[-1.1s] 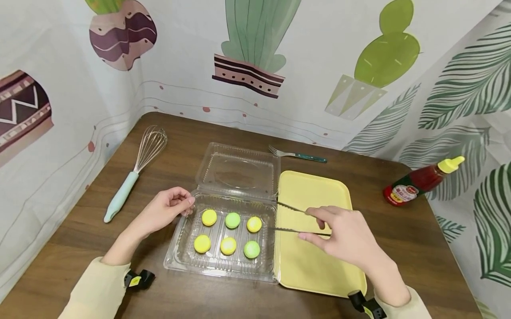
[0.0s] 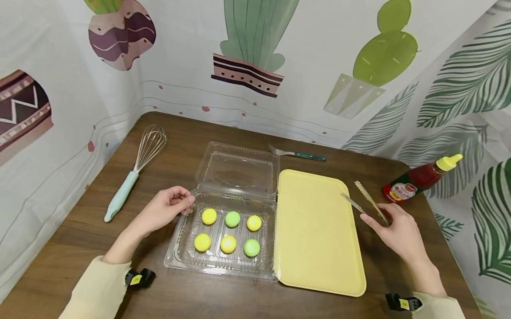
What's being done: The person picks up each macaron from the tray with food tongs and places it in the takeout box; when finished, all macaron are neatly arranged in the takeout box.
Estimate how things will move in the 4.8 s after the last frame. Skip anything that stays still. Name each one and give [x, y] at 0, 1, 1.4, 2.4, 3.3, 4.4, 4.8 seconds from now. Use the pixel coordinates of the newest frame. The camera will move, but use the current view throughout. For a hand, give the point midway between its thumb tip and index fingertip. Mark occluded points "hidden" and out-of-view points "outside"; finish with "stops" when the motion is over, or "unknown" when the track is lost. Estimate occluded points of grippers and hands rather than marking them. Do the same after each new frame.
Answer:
metal food tongs: [371, 209] [380, 224] [382, 226] [380, 225] [390, 234] stops
right hand: [371, 212] [379, 228] [379, 230] [381, 219] [315, 173] [280, 161] [283, 155]

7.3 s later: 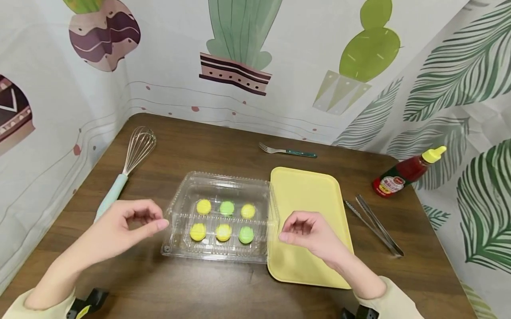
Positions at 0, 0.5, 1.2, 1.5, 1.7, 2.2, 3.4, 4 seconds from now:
left hand: [163, 226] [170, 249] [171, 250] [167, 248] [170, 250] stops
right hand: [283, 236] [274, 253] [275, 254] [274, 254] [273, 256] [270, 263] stops

